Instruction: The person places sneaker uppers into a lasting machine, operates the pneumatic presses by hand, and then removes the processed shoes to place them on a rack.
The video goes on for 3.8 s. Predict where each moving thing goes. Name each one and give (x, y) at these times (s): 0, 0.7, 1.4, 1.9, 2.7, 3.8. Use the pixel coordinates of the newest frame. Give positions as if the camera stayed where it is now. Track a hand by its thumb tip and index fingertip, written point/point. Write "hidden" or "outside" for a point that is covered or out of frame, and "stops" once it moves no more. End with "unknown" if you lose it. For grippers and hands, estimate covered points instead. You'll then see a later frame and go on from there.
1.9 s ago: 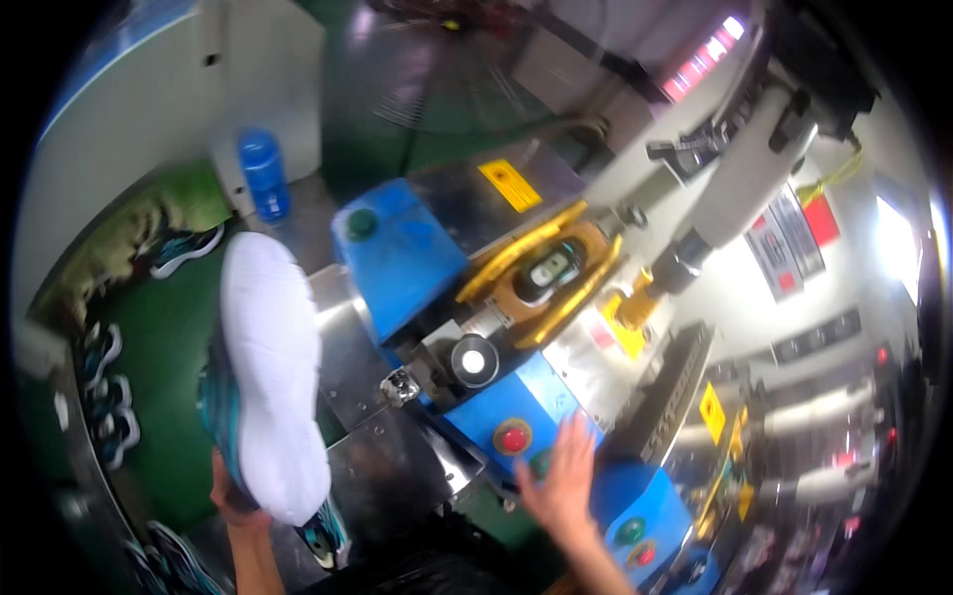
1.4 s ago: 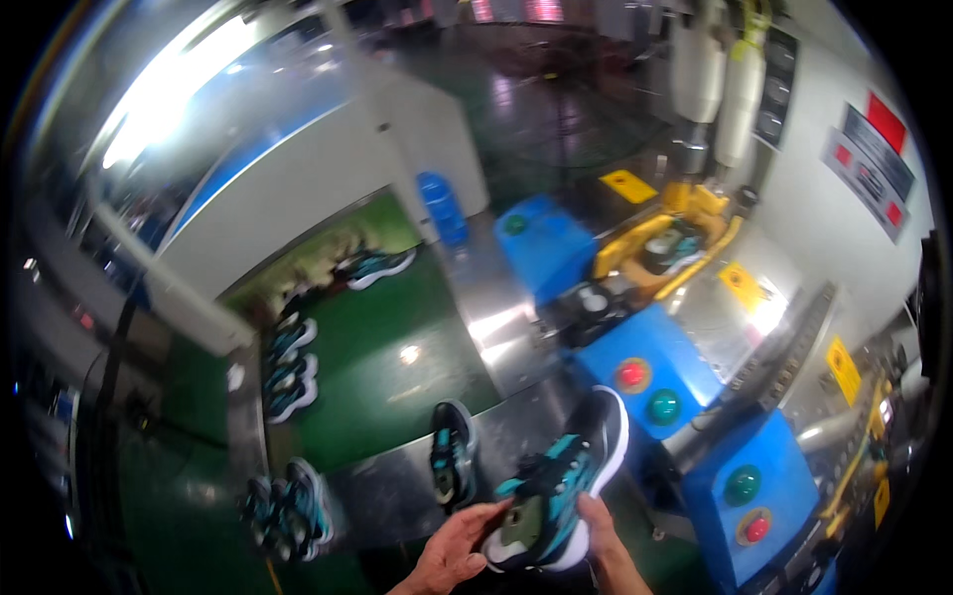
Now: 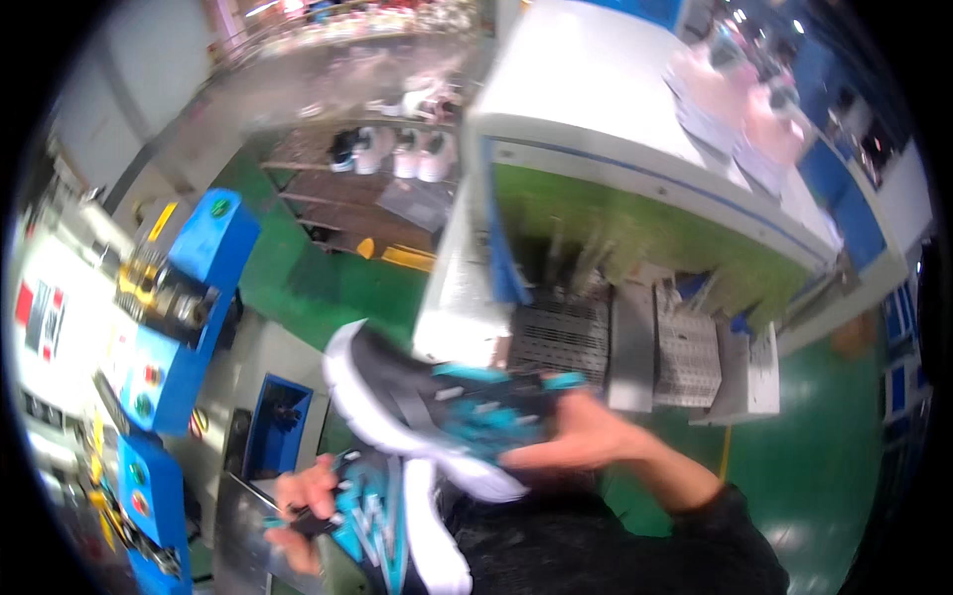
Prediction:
black and teal sneaker: outside outside outside outside (251, 333) (188, 287)
left hand: (264, 538)/(302, 507) (520, 387)/(519, 356) outside outside (151, 372)/(142, 377) (120, 359)/(118, 370)
right hand: (508, 466)/(503, 406) (568, 399)/(575, 370) outside outside (185, 316)/(195, 305) (141, 269)/(143, 275)

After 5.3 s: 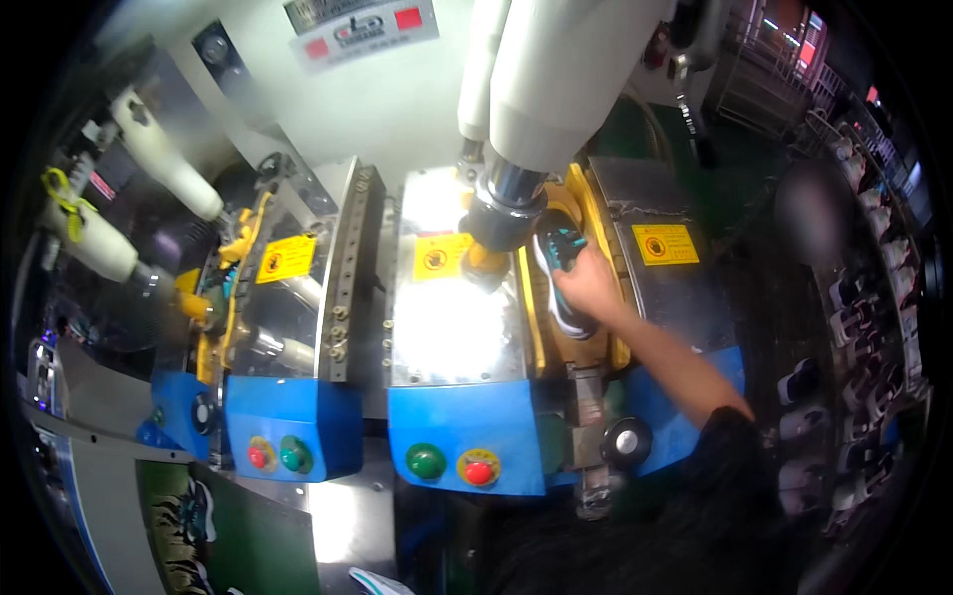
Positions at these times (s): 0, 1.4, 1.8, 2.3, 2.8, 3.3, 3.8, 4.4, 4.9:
black and teal sneaker: (237, 304) (237, 304) (237, 304) (237, 304) (237, 304) (237, 304) (218, 290) (224, 504) (227, 477)
black and teal sneaker: (381, 583) (336, 583) (343, 575) stops
black and teal sneaker: (564, 274) hidden hidden hidden hidden (399, 305) hidden hidden hidden
black and teal sneaker: (200, 510) (200, 510) (200, 510) (250, 574) outside (305, 499) (268, 429) (249, 290) (251, 287)
left hand: outside outside outside outside outside (219, 437)/(206, 421) (202, 295)/(211, 294) (239, 534)/(229, 530) (233, 508)/(224, 505)
right hand: (561, 272)/(588, 246) outside (217, 588)/(197, 570) (235, 594)/(226, 577) outside (298, 567)/(306, 514) (245, 456)/(267, 424) (237, 283)/(257, 273) (237, 278)/(251, 262)

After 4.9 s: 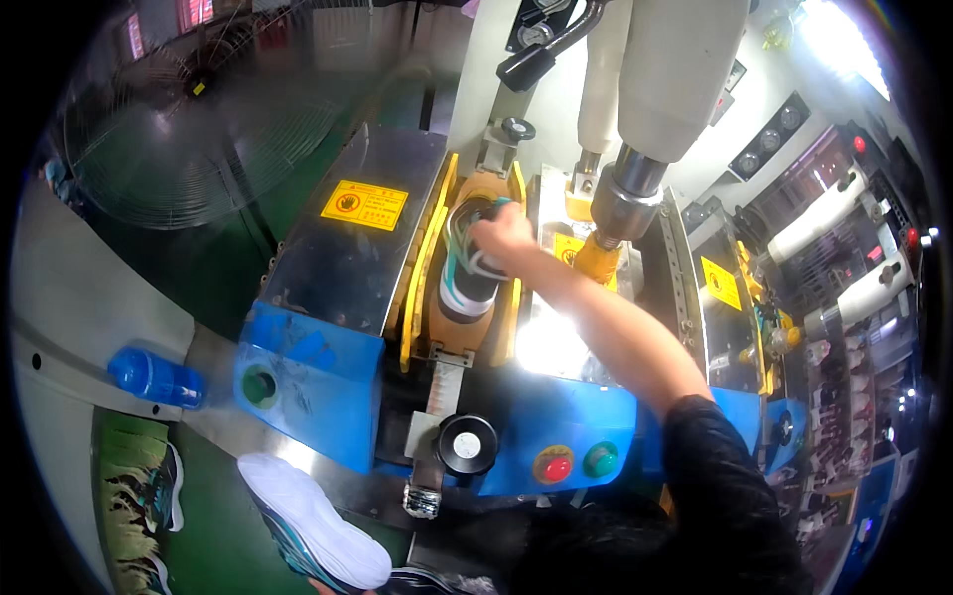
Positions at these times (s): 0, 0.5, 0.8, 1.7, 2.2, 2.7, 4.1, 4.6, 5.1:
black and teal sneaker: (313, 528) (317, 545) (339, 554) outside outside outside hidden hidden hidden
black and teal sneaker: (432, 583) (432, 583) (432, 583) (432, 583) outside outside hidden hidden hidden
black and teal sneaker: (474, 260) (463, 266) (449, 256) stops
left hand: (350, 583)/(315, 574) outside/(326, 588) outside outside unknown
right hand: (464, 237)/(489, 227) (454, 255)/(477, 232) (506, 447)/(510, 373) outside outside unknown

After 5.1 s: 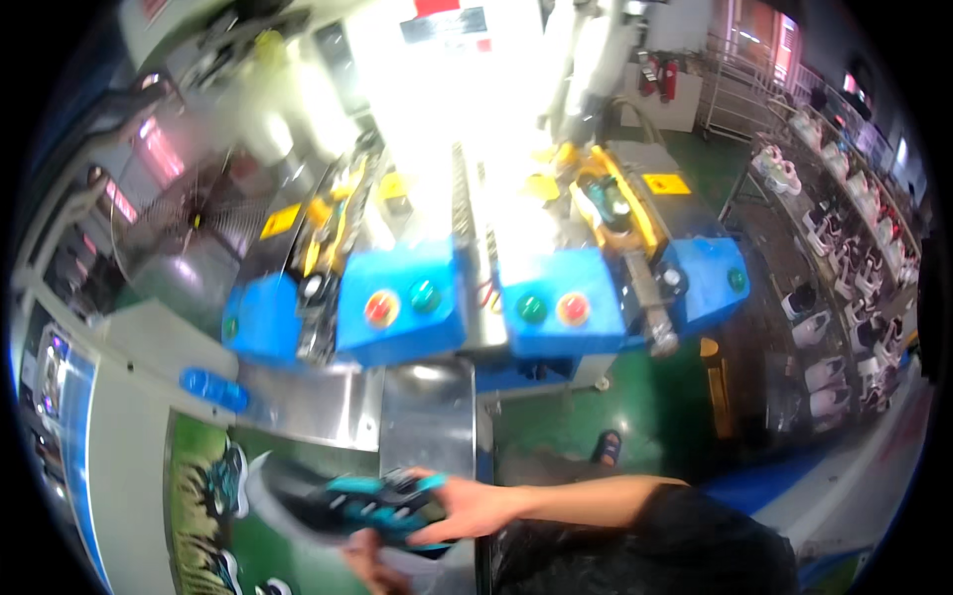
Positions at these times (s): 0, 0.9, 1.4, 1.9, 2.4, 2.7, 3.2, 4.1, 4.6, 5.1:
black and teal sneaker: (605, 202) (609, 188) (498, 421) (477, 451) (467, 463) (426, 525) (363, 503) stops
black and teal sneaker: (354, 506) (725, 300) (602, 207) (591, 197) (575, 177) stops
black and teal sneaker: (229, 479) (229, 479) (229, 479) (229, 479) (229, 479) (229, 479) (229, 479) (300, 578) (250, 525) (337, 368)
left hand: (364, 533)/(347, 509) (616, 195)/(606, 182) (518, 414)/(484, 412) (496, 447)/(481, 438) (464, 444)/(464, 437) (414, 523)/(399, 526) (327, 592)/(317, 585) outside (237, 556)/(241, 510) (277, 263)/(265, 262)
right hand: (417, 545)/(386, 486) (744, 333)/(743, 325) (600, 202)/(609, 189) (585, 194)/(601, 176) (480, 310)/(471, 278) (443, 465)/(432, 458) (327, 580)/(325, 568) outside/(232, 584) (274, 568)/(250, 502) (321, 360)/(339, 327)

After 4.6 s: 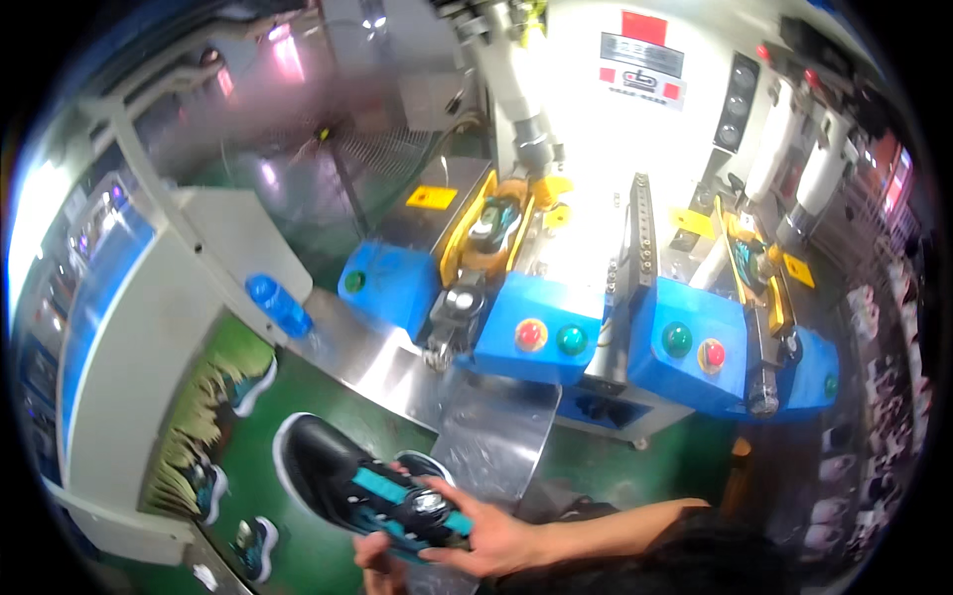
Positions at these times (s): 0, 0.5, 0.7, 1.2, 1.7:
black and teal sneaker: (494, 223) (494, 223) (487, 218) (354, 266) (327, 374)
black and teal sneaker: (372, 491) (547, 314) (529, 265) (476, 237) (481, 234)
left hand: (377, 537)/(386, 477) (485, 226)/(466, 218) (493, 215)/(479, 211) (319, 285)/(332, 277) (336, 413)/(324, 406)
right hand: (431, 558)/(427, 477) (586, 355)/(586, 327) (552, 319)/(569, 297) (468, 196)/(461, 207) (458, 209)/(483, 203)

